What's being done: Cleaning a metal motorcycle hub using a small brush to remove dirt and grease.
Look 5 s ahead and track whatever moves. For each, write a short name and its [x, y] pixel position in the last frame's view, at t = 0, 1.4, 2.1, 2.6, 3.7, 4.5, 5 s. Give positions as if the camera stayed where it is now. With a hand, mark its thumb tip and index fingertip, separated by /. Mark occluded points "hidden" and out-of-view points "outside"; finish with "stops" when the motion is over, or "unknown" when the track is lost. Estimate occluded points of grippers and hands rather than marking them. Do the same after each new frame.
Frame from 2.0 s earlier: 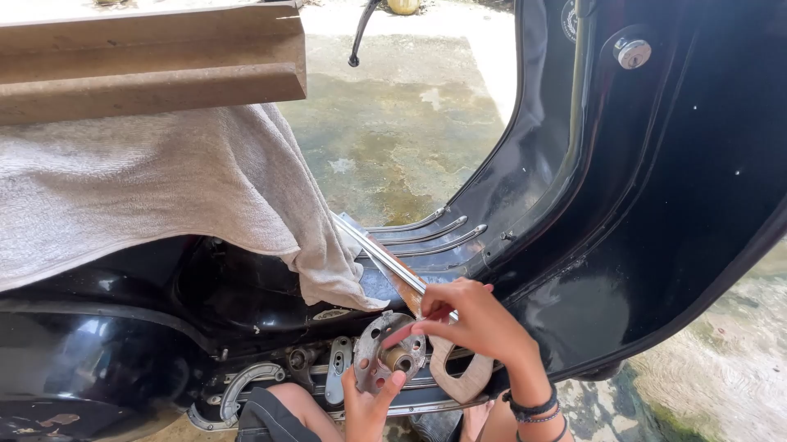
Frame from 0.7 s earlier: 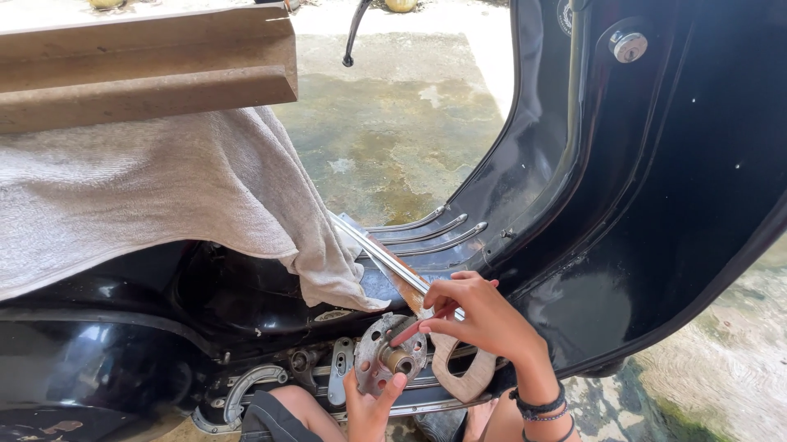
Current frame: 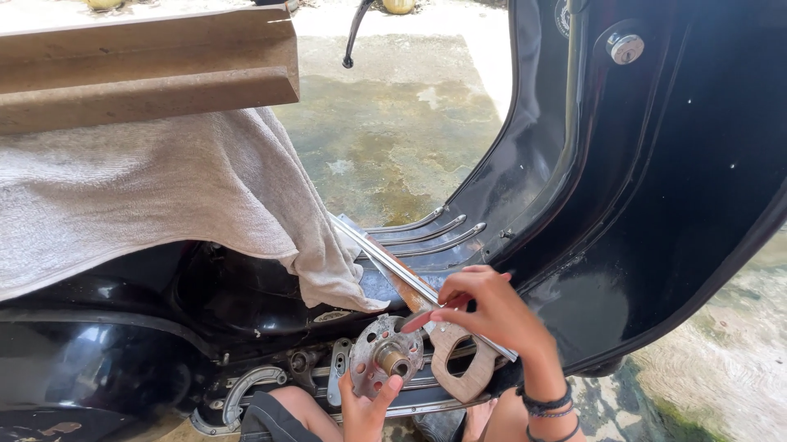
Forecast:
small pink brush: [448, 306] [424, 319] [438, 304] [426, 317] [438, 310] stops
right hand: [432, 319]/[444, 311] [411, 333]/[420, 322] [421, 316]/[428, 303] [415, 332]/[418, 316] [423, 323]/[429, 306] [423, 328]/[426, 308] [421, 328]/[428, 313]

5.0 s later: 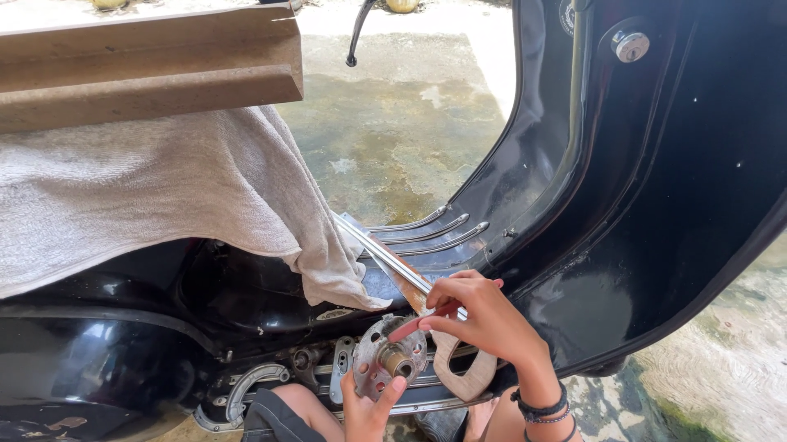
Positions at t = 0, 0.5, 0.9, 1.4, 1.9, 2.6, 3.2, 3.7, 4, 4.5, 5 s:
small pink brush: [438, 313] [430, 323] [435, 316] [430, 319] [429, 322] [440, 309] [426, 327] [428, 327] [429, 326] [431, 326] [444, 316]
right hand: [424, 328]/[431, 313] [419, 338]/[424, 318] [422, 332]/[428, 315] [420, 331]/[423, 313] [416, 336]/[422, 318] [423, 325]/[432, 309] [408, 339]/[424, 332] [412, 340]/[425, 332] [412, 339]/[428, 332] [413, 340]/[427, 333] [422, 327]/[435, 324]

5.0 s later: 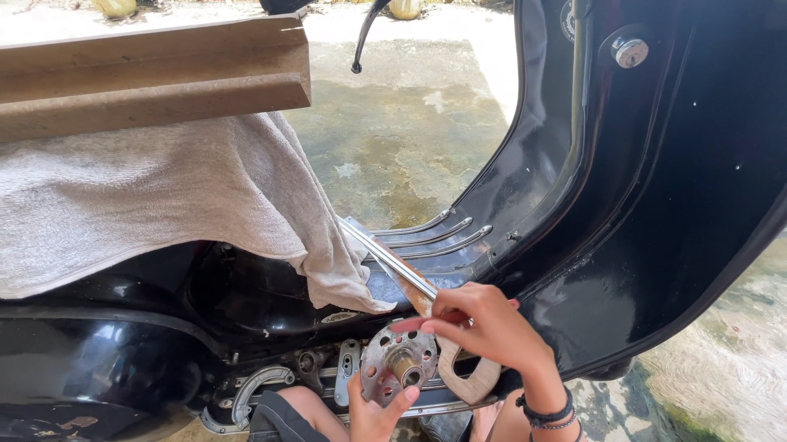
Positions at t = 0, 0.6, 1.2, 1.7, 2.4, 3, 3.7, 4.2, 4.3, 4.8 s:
round metal motorcycle hub: [398, 361] [399, 366] [399, 365] [400, 365] [397, 366] [391, 368] [392, 368] [378, 361] stops
small pink brush: [448, 317] [447, 318] [445, 313] [440, 321] [428, 323] [419, 325] [427, 320] [430, 313] [422, 324] [429, 314]
left hand: [410, 394]/[375, 367] [411, 396]/[379, 367] [416, 396]/[402, 364] [419, 395]/[405, 365] [420, 392]/[405, 363] [418, 390]/[403, 356] [417, 392]/[405, 362] [398, 391]/[383, 359] [400, 390]/[387, 362] [408, 393]/[393, 361]
right hand: [425, 328]/[439, 325] [423, 325]/[440, 331] [426, 328]/[447, 323] [419, 336]/[442, 329] [410, 342]/[432, 326] [398, 346]/[423, 330] [408, 337]/[429, 325] [413, 328]/[427, 318] [406, 342]/[420, 333] [412, 329]/[426, 317]

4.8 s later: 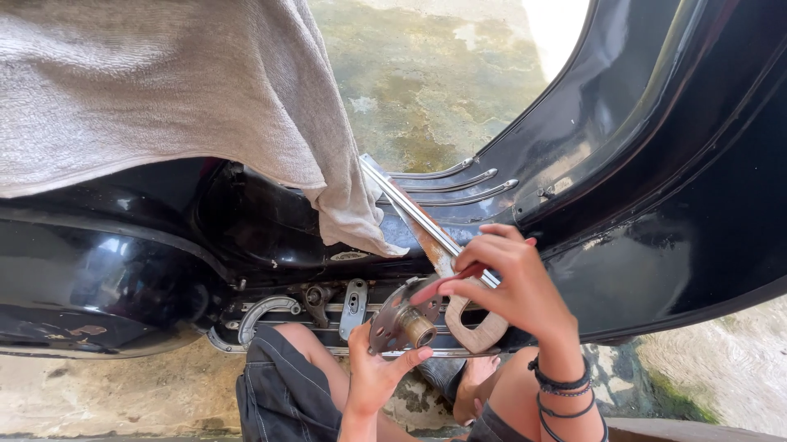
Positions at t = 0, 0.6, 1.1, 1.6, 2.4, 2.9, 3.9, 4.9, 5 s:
round metal motorcycle hub: [403, 319] [401, 318] [383, 313] [399, 312] [393, 313] [396, 317] stops
small pink brush: [465, 275] [453, 284] [446, 265] [443, 280] [432, 292] [443, 285] [453, 277] [458, 271] [442, 283]
left hand: [429, 352]/[416, 318] [429, 351]/[408, 307] [377, 339]/[368, 300] [402, 342]/[387, 294] [415, 335]/[387, 306] [424, 338]/[388, 297] [426, 339]/[392, 300] [437, 339]/[397, 291] [436, 339]/[398, 292]
right hand: [445, 289]/[462, 278] [431, 299]/[453, 291] [420, 298]/[447, 278] [427, 293]/[431, 284] [418, 303]/[426, 292] [426, 303]/[440, 291] [432, 293]/[445, 284] [441, 286]/[456, 280] [422, 300]/[441, 292]

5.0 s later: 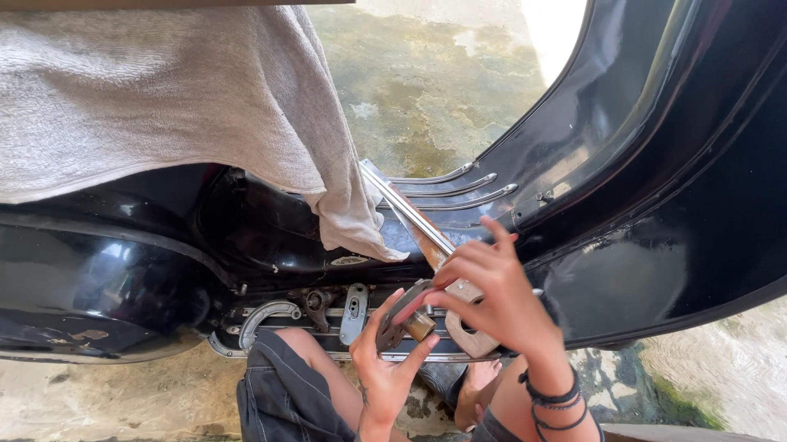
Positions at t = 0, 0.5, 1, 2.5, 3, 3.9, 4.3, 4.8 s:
round metal motorcycle hub: [405, 317] [387, 316] [376, 308] [395, 311] stops
small pink brush: [444, 285] [432, 299] [438, 271] [457, 270] [446, 278] [453, 280] stops
left hand: [439, 340]/[401, 294] [408, 343]/[361, 297] [379, 329]/[360, 295] [416, 347]/[375, 308] [420, 349]/[376, 314] [416, 349]/[367, 308] [413, 345]/[369, 306] [414, 344]/[370, 302]
right hand: [425, 301]/[443, 293] [417, 309]/[431, 302] [423, 275]/[434, 269] [441, 282]/[450, 275] [426, 294]/[436, 284] [431, 290]/[441, 284] [442, 283]/[451, 278] [438, 284]/[449, 281]

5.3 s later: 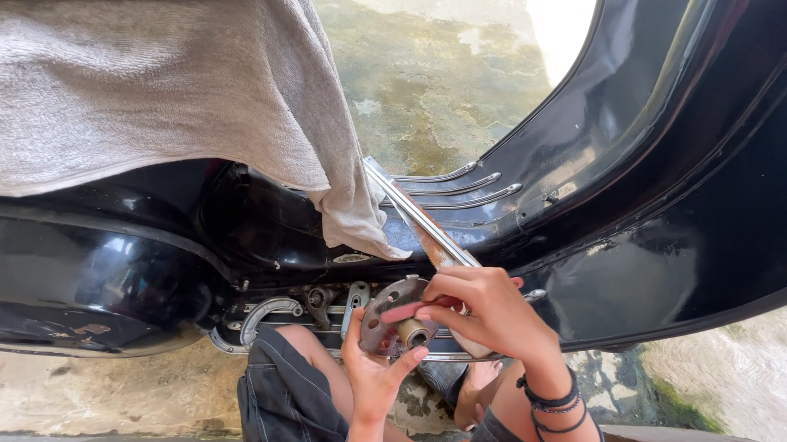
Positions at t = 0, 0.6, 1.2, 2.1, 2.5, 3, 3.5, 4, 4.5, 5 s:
round metal motorcycle hub: [400, 319] [402, 321] [412, 325] [412, 324] [395, 324] [399, 325] [379, 327] stops
small pink brush: [439, 303] [464, 284] [447, 302] [459, 297] [467, 286] [437, 316] [434, 305] [440, 304] [432, 310] [454, 300]
left hand: [424, 352]/[382, 313] [433, 356]/[395, 320] [442, 359]/[413, 318] [442, 357]/[409, 316] [424, 356]/[375, 323] [432, 356]/[391, 305] [403, 347]/[376, 306] [408, 350]/[372, 312] stops
right hand: [424, 317]/[433, 308] [449, 301]/[458, 288] [431, 320]/[447, 308] [443, 311]/[454, 300] [458, 299]/[464, 286] [424, 327]/[434, 320] [421, 313]/[434, 308] [428, 311]/[434, 306] [421, 321]/[430, 317] [444, 306]/[451, 306]

